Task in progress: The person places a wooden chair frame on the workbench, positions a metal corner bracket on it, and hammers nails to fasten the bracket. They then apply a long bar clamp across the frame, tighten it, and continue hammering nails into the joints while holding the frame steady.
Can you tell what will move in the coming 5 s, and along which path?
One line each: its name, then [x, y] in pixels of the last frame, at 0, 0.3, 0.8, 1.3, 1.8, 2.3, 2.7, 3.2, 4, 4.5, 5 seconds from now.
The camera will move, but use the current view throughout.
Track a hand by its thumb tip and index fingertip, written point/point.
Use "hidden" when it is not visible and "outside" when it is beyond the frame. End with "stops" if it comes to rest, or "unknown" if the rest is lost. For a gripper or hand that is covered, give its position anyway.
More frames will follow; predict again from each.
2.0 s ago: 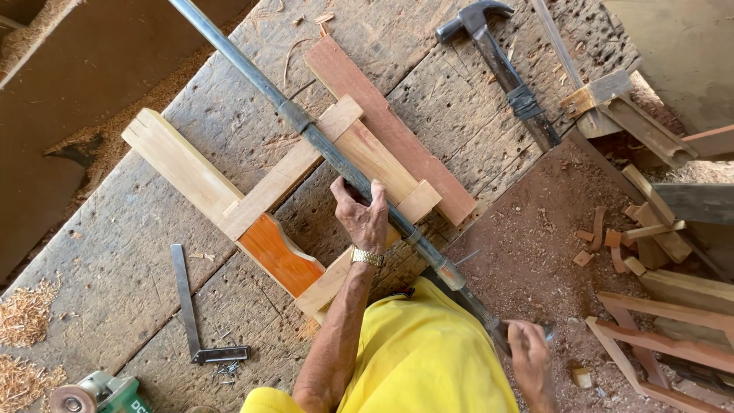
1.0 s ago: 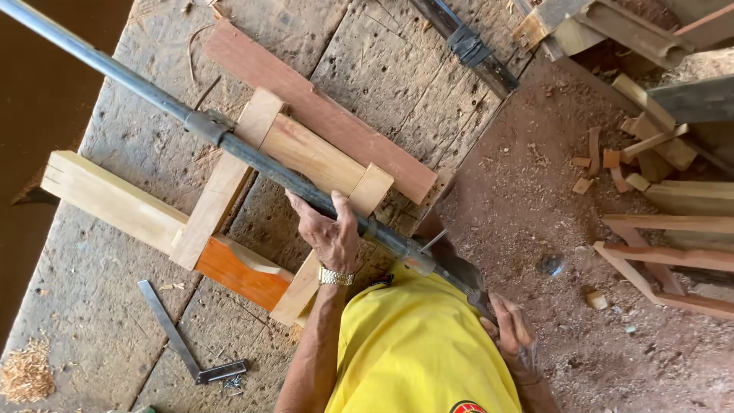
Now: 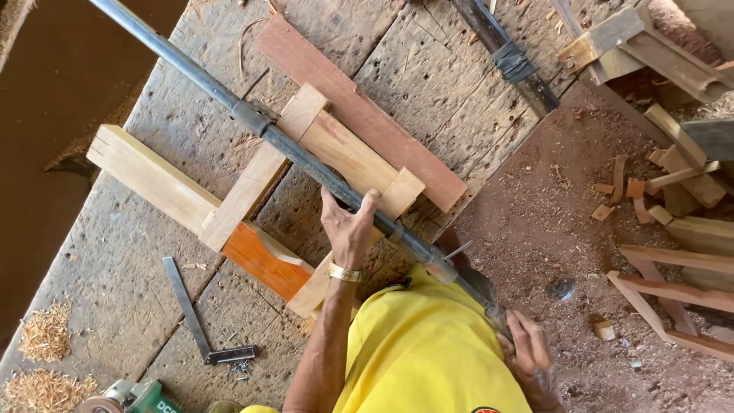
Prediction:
long metal bar clamp: [304, 161] [307, 167] [318, 170] [320, 165] [319, 163] [315, 158] [321, 154] [316, 151] [321, 160] [315, 157] [321, 148]
left hand: [378, 194]/[320, 189] [385, 206]/[343, 187] [381, 210]/[357, 188] [381, 209]/[359, 190] [385, 205]/[356, 203] [383, 208]/[353, 204] [381, 210]/[367, 195] [378, 184]/[344, 174] [387, 188]/[348, 199] [387, 208]/[358, 204] [393, 212]/[355, 201]
right hand: [498, 334]/[512, 312] [499, 334]/[516, 314] [511, 333]/[517, 321] [518, 320]/[504, 327] [483, 330]/[516, 307] [499, 321]/[505, 321] [496, 336]/[500, 310] [473, 308]/[502, 305] [486, 318]/[511, 306] [481, 318]/[513, 303] [488, 333]/[498, 297]

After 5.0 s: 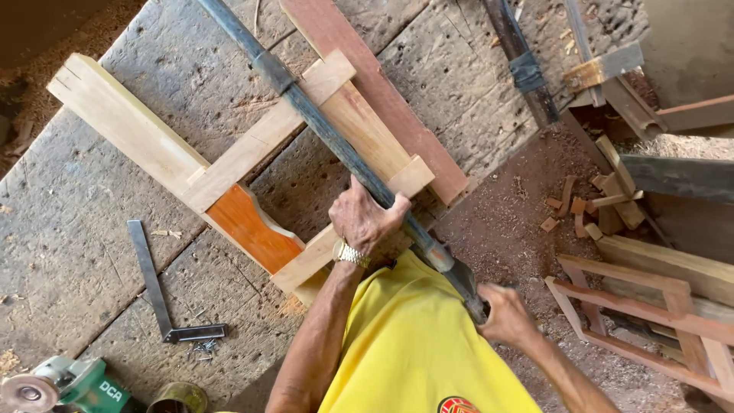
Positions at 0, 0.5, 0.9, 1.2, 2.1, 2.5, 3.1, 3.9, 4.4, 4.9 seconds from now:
long metal bar clamp: [321, 126] [329, 129] [339, 126] [342, 116] [305, 116] stops
claw hammer: [512, 39] [512, 39] [512, 39] [512, 39] [492, 14] [443, 119] [386, 243] [380, 271] [471, 231] [498, 172]
small steel nail: hidden hidden hidden hidden hidden hidden hidden [186, 311] [265, 79] [284, 58]
left hand: [402, 193]/[362, 180] [411, 199]/[371, 206] [411, 200]/[373, 213] [414, 194]/[376, 210] [410, 193]/[374, 200] [223, 347]/[197, 362] [203, 333]/[205, 333] [185, 320]/[179, 308] [268, 85]/[260, 72] [287, 53]/[284, 52]
right hand: [464, 323]/[475, 290] [487, 298]/[491, 296] [480, 300]/[484, 303] [496, 292]/[493, 288] [504, 82]/[514, 33] unknown

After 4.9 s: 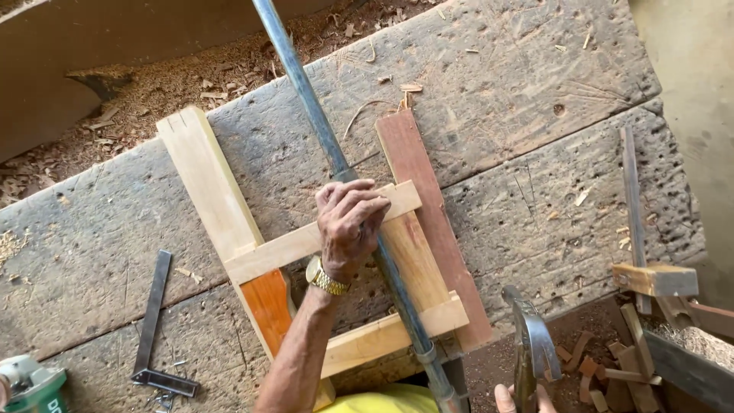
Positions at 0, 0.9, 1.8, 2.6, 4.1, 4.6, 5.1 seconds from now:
claw hammer: [528, 350] [484, 293] [493, 299] [485, 289] [439, 250] [437, 241] [420, 240]
left hand: [390, 202]/[389, 202] [392, 202]/[382, 190] [375, 194]/[372, 192] [385, 203]/[386, 201] [388, 202]/[381, 188] [386, 204]/[381, 194] [393, 205]/[386, 193]
right hand: [502, 390]/[511, 399] [466, 344]/[477, 354] [467, 353]/[474, 360] [461, 347]/[469, 351] [445, 322]/[461, 288] [445, 313]/[462, 272] [444, 314]/[447, 278]

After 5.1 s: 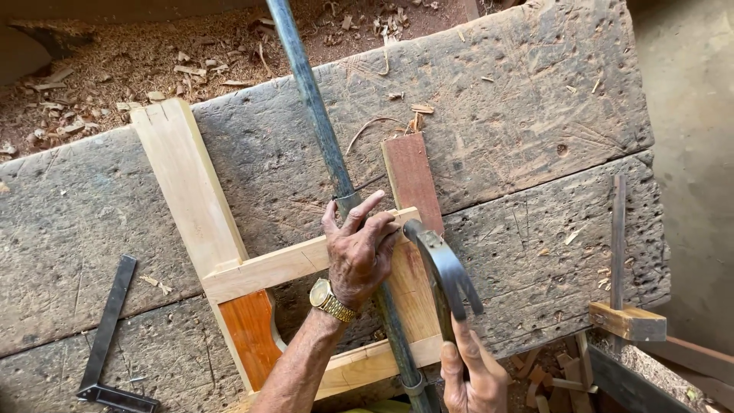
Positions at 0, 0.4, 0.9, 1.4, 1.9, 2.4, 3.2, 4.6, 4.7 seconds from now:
claw hammer: [444, 287] [447, 292] [457, 300] [438, 282] [434, 280] [453, 283] [426, 270] [481, 329] [430, 275]
left hand: [400, 229]/[395, 217] [396, 229]/[396, 218] [414, 257]/[362, 211] [393, 272]/[349, 218] [394, 275]/[348, 221] [394, 269]/[349, 214] stops
right hand: [445, 350]/[454, 315] [450, 362]/[453, 327] [453, 371]/[468, 335] [439, 343]/[447, 310] [437, 335]/[446, 297] [446, 345]/[463, 322] [437, 329]/[435, 297] [457, 371]/[476, 372] [431, 325]/[432, 302]

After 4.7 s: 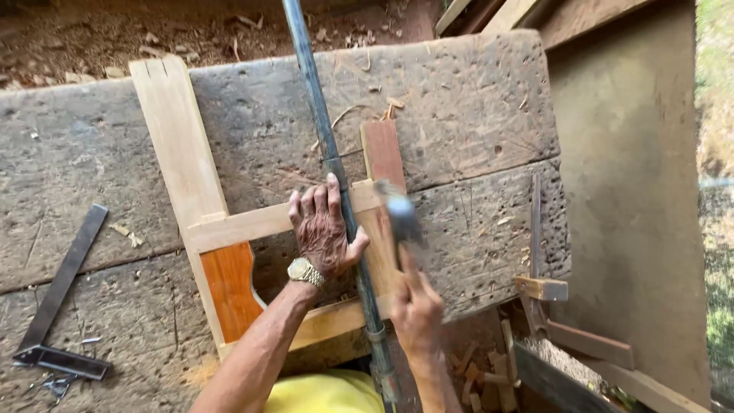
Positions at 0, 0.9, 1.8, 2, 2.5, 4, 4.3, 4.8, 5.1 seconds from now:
claw hammer: [401, 232] [412, 214] [413, 221] [417, 219] [459, 263] [420, 262] [417, 259] [415, 258] [414, 244]
left hand: [367, 229]/[332, 175] [123, 389]/[123, 394] [45, 340]/[30, 344] [30, 340]/[22, 343] [127, 306]/[126, 294] [363, 176]/[363, 155] [368, 175]/[369, 155] [367, 172]/[368, 160] [368, 172]/[368, 162]
right hand: [400, 278]/[404, 251] [420, 242]/[420, 214] [409, 261]/[420, 232] [410, 257]/[427, 230] [440, 303]/[464, 274] [409, 308]/[432, 274] [406, 304]/[428, 270] [405, 304]/[427, 270] [405, 288]/[423, 253]

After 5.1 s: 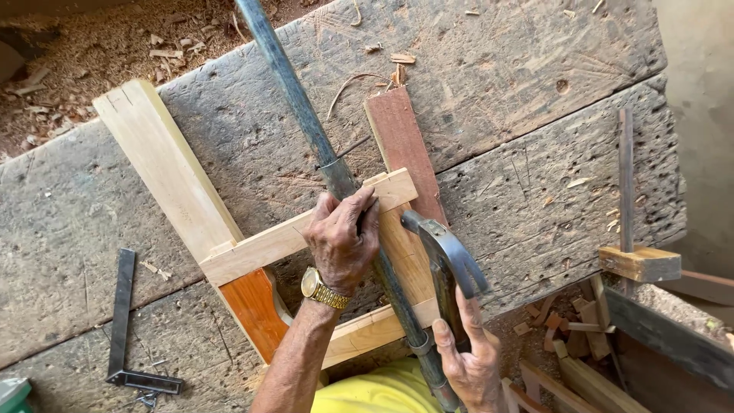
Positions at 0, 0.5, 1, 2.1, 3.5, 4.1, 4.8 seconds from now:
claw hammer: [445, 273] [418, 256] [429, 264] [436, 274] [462, 302] [408, 249] [460, 301]
left hand: [374, 200]/[371, 190] [375, 204]/[365, 180] [380, 202]/[365, 181] [374, 201]/[360, 173] [386, 247]/[340, 204] [386, 248]/[343, 204] [385, 242]/[339, 198]
right hand: [437, 328]/[456, 288] [424, 315]/[431, 281] [426, 327]/[441, 292] [432, 342]/[450, 308] [442, 366]/[457, 352] [422, 296]/[422, 269] [441, 356]/[459, 349]

